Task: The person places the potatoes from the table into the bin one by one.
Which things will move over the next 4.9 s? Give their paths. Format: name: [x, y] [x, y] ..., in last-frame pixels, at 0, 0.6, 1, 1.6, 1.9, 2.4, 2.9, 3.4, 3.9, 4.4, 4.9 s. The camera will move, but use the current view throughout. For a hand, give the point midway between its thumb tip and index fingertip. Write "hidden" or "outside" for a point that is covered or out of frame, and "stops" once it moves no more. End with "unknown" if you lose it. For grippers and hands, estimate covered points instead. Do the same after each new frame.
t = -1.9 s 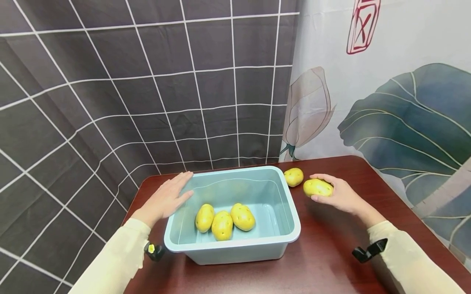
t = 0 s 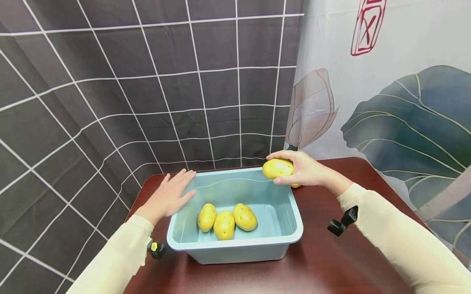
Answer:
yellow potato: [278, 169] [261, 168] [247, 167] [230, 177] [225, 186] [221, 196] [222, 205] [222, 211] stops
right hand: [274, 170] [257, 171] [243, 170] [226, 180] [222, 188] [217, 200] [219, 210] [219, 217] [219, 219] [216, 213] [214, 208]

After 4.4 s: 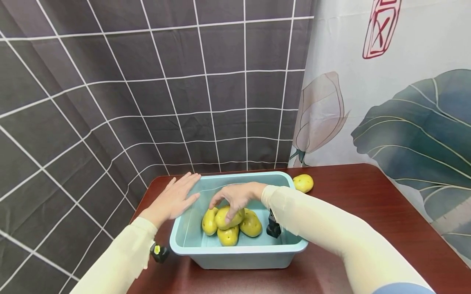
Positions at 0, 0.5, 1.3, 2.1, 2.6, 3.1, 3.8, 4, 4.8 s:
right hand: [220, 217] [218, 212] [223, 199] [248, 181] [274, 168] [298, 164] [314, 164] [313, 165] [306, 167]

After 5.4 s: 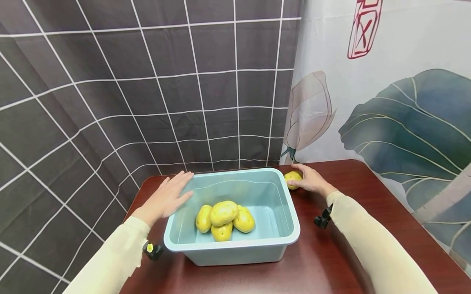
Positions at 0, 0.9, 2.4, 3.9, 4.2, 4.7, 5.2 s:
yellow potato: [293, 180] [295, 180] [307, 193] [309, 197] [310, 197] [307, 196] [306, 196]
right hand: [293, 174] [297, 174] [311, 187] [318, 197] [319, 197] [309, 194] [303, 195]

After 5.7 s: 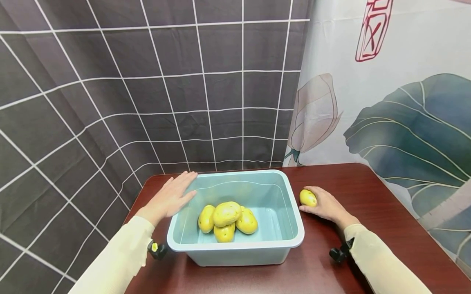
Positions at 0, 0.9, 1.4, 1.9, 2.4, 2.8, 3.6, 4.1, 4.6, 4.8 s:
yellow potato: [309, 198] [311, 195] [313, 188] [314, 182] [310, 177] [302, 175] [284, 175] [268, 172] [252, 173] [247, 174]
right hand: [306, 198] [308, 195] [311, 186] [311, 181] [305, 175] [297, 174] [278, 175] [262, 173] [247, 174] [242, 176]

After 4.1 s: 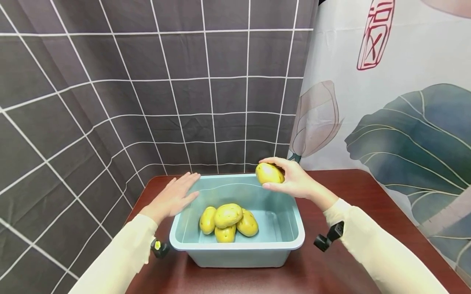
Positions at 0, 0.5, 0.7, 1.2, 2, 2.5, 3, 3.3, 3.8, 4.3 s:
yellow potato: [270, 174] [255, 175] [250, 176] [238, 184] [240, 196] [241, 198] [269, 221] stops
right hand: [265, 175] [250, 176] [245, 177] [234, 187] [238, 200] [239, 203] [240, 202] [239, 200] [239, 199] [240, 194]

